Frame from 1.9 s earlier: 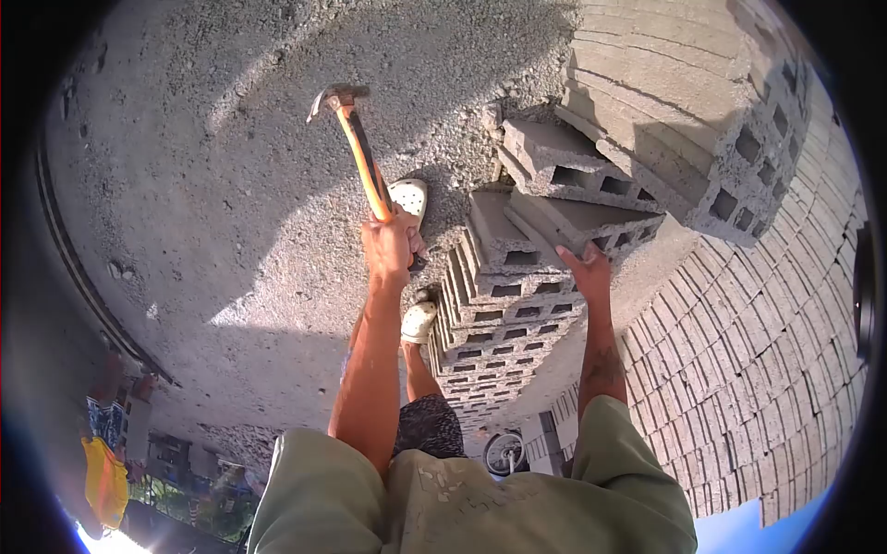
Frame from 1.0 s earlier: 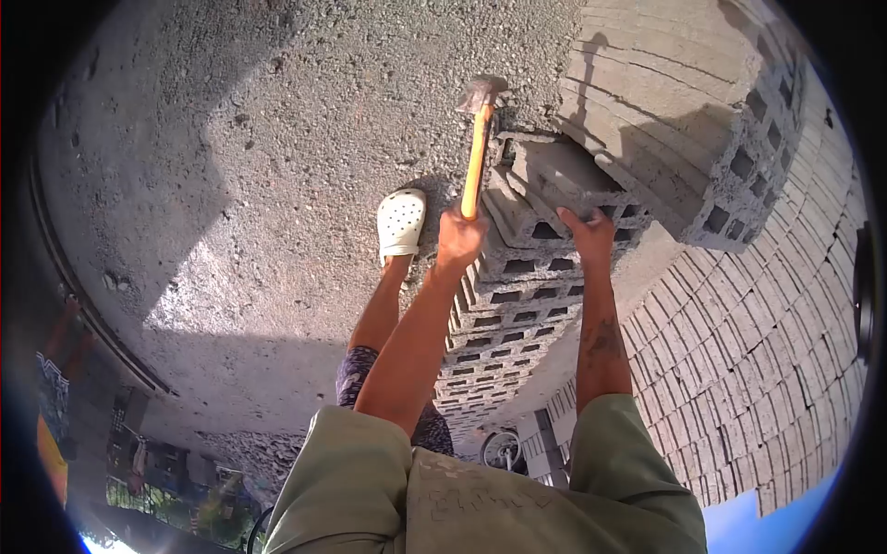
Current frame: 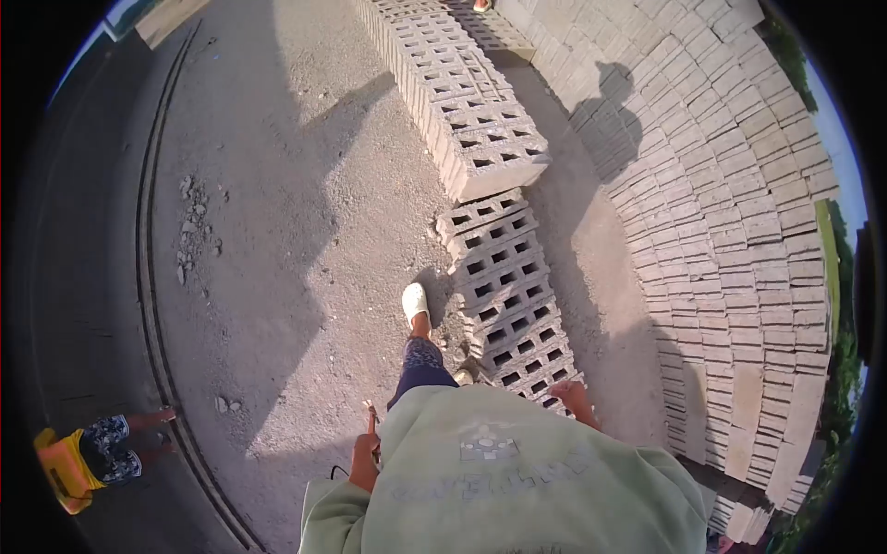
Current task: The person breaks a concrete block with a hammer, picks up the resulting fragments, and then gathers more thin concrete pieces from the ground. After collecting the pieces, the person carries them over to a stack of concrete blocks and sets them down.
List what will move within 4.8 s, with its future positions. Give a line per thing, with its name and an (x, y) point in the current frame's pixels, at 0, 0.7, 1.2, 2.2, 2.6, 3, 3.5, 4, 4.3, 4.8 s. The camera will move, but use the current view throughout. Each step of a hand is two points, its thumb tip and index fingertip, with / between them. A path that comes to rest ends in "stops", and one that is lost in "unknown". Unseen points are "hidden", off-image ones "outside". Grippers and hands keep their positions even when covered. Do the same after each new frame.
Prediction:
claw hammer with orange handle: (371, 422) (290, 393) (373, 486) outside outside outside outside outside outside hidden
left hand: (377, 442)/(376, 445) (299, 416)/(292, 424) (307, 442)/(301, 442) outside outside outside outside outside outside outside
right hand: (550, 391)/(551, 391) (512, 455)/(506, 458) (496, 535)/(487, 534) outside outside outside outside outside outside (494, 547)/(490, 546)

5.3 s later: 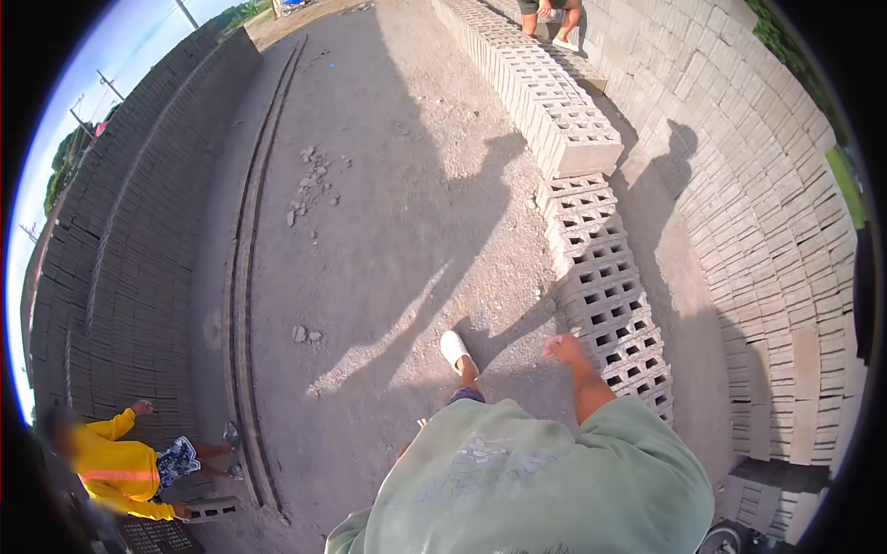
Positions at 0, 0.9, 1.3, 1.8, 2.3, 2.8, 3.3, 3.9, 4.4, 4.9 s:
claw hammer with orange handle: hidden hidden hidden (354, 135) (382, 89) (405, 57) (424, 34) hidden hidden (391, 16)
left hand: (421, 449)/(418, 443) (363, 232)/(362, 236) (356, 193)/(355, 199) (358, 126)/(355, 128) (388, 71)/(389, 73) (412, 43)/(413, 45) (422, 26)/(423, 27) (405, 34)/(403, 37) (398, 31)/(398, 33) (391, 11)/(388, 13)
right hand: (548, 343)/(546, 346) (484, 155)/(490, 169) (446, 90)/(444, 97) (461, 99)/(462, 100) (461, 85)/(462, 89) (480, 36)/(481, 38) (467, 50)/(468, 53) (474, 13)/(475, 15) (451, 14)/(452, 16) (444, 14)/(444, 15)

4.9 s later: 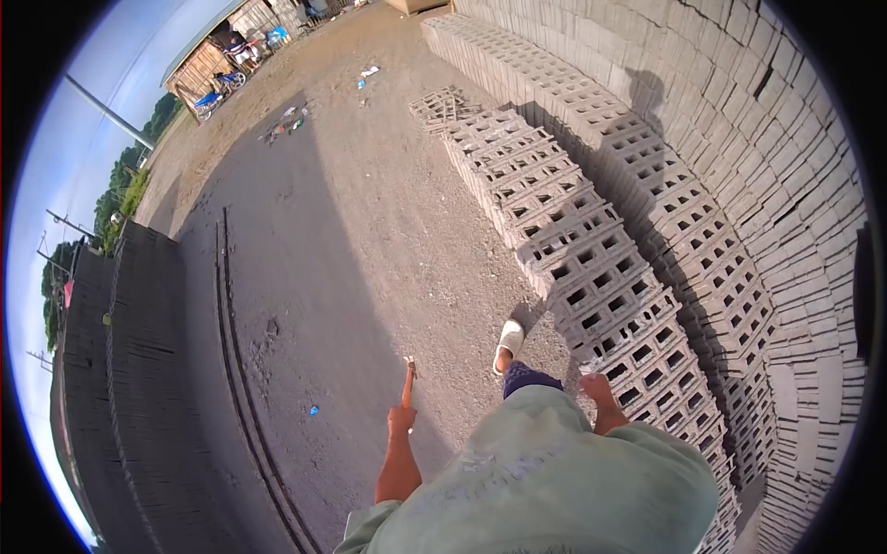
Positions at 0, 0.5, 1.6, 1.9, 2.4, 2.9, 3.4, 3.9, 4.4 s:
claw hammer with orange handle: (409, 385) (411, 246) (469, 138) stops
bunch of thin ladder-shaped concrete pieces: hidden hidden (521, 158) (521, 158) (541, 182) (475, 179) (434, 238) (470, 277) (484, 306)
left hand: (413, 408)/(406, 415) (402, 253)/(398, 254) (477, 157)/(484, 155) (487, 175)/(495, 174) (497, 198)/(505, 194) (489, 143)/(488, 145) (421, 248)/(434, 249) (521, 239)/(523, 238) (536, 248)/(541, 247)
right hand: (579, 385)/(579, 384) (555, 219)/(554, 223) (509, 194)/(503, 198) (514, 211)/(508, 213) (517, 213)/(509, 221) (461, 170)/(468, 168) (431, 261)/(445, 243) (448, 314)/(447, 315) (448, 334)/(448, 338)

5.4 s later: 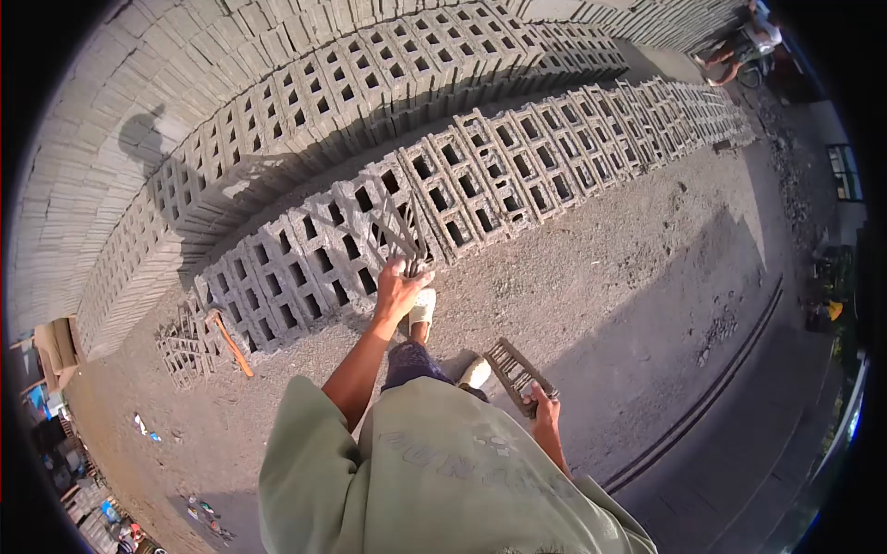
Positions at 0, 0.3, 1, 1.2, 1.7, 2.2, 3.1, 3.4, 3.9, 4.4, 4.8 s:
bunch of thin ladder-shaped concrete pieces: (520, 377) (539, 410) (593, 440) (524, 461) (396, 493) (413, 478) (299, 493) (246, 498) (171, 511) (141, 507) (123, 487)
few thin ladder-shaped concrete pieces: (399, 238) (435, 356) (315, 553) outside (319, 531) outside (274, 501) (245, 498) hidden hidden hidden
left hand: (423, 277)/(415, 266) (428, 355)/(430, 348) (299, 553)/outside (292, 553)/outside (331, 537)/(332, 541) (309, 544)/(312, 546) (266, 503)/(270, 502) (242, 494)/(243, 495) (177, 509)/(176, 504) (152, 493)/(146, 491) (134, 462)/(136, 457)
right hand: (536, 384)/(536, 388) (554, 410)/(549, 410) (594, 427)/(605, 411) (535, 435)/(533, 443) (408, 491)/(414, 488) (400, 463)/(410, 465) (285, 490)/(289, 485) (236, 500)/(239, 498) (165, 513)/(167, 505) (132, 521)/(136, 515) (104, 503)/(106, 498)

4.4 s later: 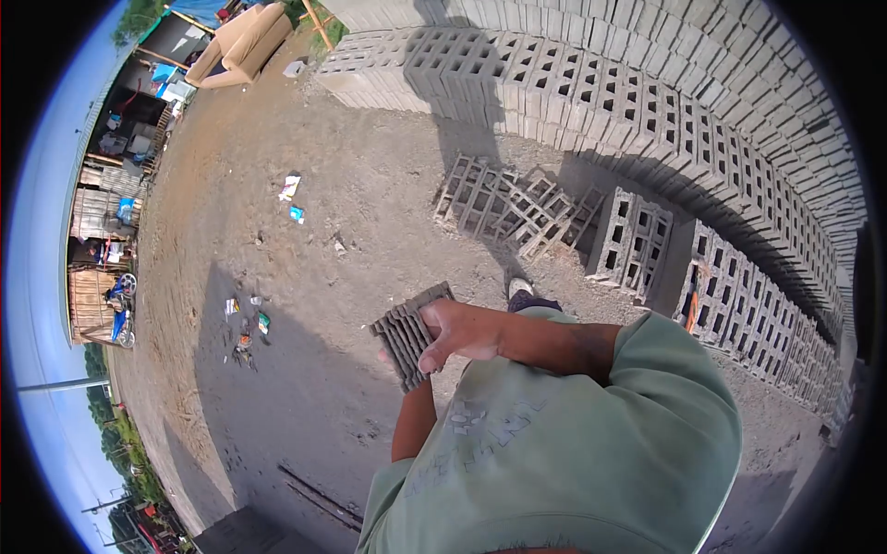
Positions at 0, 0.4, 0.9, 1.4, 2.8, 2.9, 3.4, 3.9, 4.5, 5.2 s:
bunch of thin ladder-shaped concrete pieces: (413, 337) (337, 242) (318, 188) (290, 115) (331, 68) (331, 68) (331, 68) (331, 68) hidden hidden
left hand: (417, 319)/(400, 302) (378, 231)/(391, 230) (298, 204)/(301, 206) (263, 135)/(264, 140) (312, 73)/(312, 70) (310, 71)/(312, 63) (305, 84)/(311, 83) (326, 125)/(334, 124) (407, 198)/(408, 199) (437, 214)/(434, 215)
right hand: (427, 371)/(397, 345) (280, 221)/(285, 217) (336, 159)/(340, 165) (316, 98)/(327, 102) (329, 82)/(339, 87) (324, 87)/(332, 92) (302, 128)/(312, 131) (294, 226)/(299, 235) (409, 270)/(413, 279) (445, 223)/(451, 217)

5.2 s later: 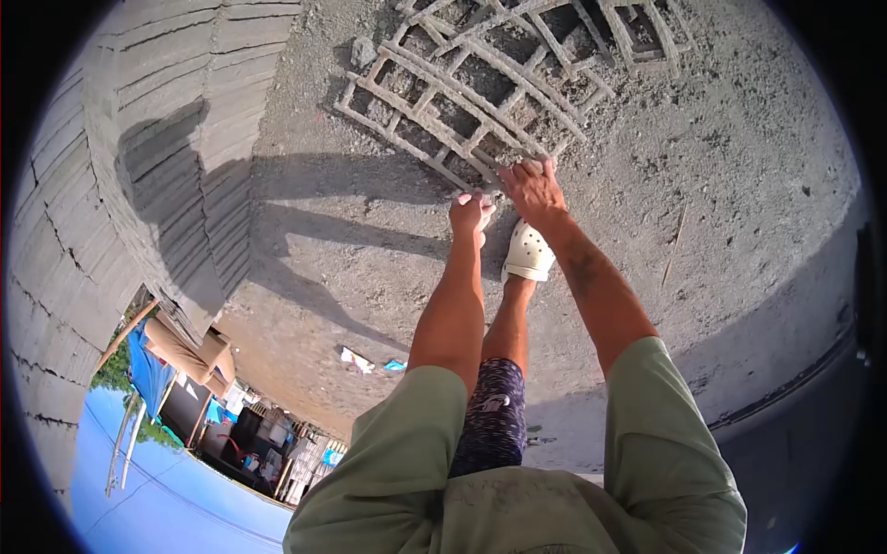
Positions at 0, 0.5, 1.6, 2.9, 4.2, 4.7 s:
bunch of thin ladder-shaped concrete pieces: (450, 114) (480, 90) (505, 213) (773, 258) hidden hidden
thin ladder-shaped concrete piece: (506, 62) (506, 62) (506, 62) outside hidden hidden
left hand: (477, 190)/(476, 192) (482, 195)/(460, 181) (449, 319)/(455, 311) (517, 83)/(517, 56) unknown
right hand: (517, 190)/(504, 169) (559, 144)/(576, 142) (515, 273)/(521, 266) (751, 339)/(753, 322) unknown

